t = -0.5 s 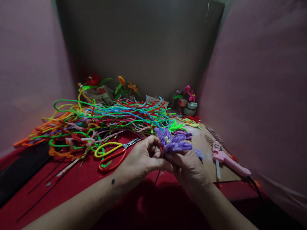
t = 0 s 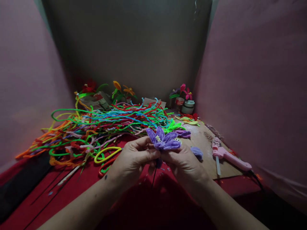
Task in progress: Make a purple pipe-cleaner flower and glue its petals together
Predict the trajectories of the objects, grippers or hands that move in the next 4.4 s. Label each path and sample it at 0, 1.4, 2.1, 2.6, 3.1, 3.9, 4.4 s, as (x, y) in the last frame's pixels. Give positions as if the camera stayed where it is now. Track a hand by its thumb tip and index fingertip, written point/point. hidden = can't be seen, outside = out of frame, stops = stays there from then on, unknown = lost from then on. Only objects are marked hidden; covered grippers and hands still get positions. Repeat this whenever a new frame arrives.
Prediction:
purple pipe-cleaner flower on a stem: (163, 141) (149, 138) (124, 121) (129, 127) (131, 129) (132, 129) (131, 133)
small yellow and white spool: (178, 141) (178, 141) (178, 141) (174, 140) (189, 116) (156, 138) (150, 148)
left hand: (161, 153)/(162, 143) (155, 151)/(153, 154) (131, 131)/(129, 128) (135, 136)/(132, 136) (135, 140)/(134, 139) (137, 140)/(140, 133) (136, 144)/(140, 138)
right hand: (159, 154)/(155, 147) (154, 149)/(163, 149) (173, 139)/(172, 138) (176, 144)/(178, 146) (193, 122)/(187, 121) (156, 144)/(161, 151) (141, 155)/(148, 142)

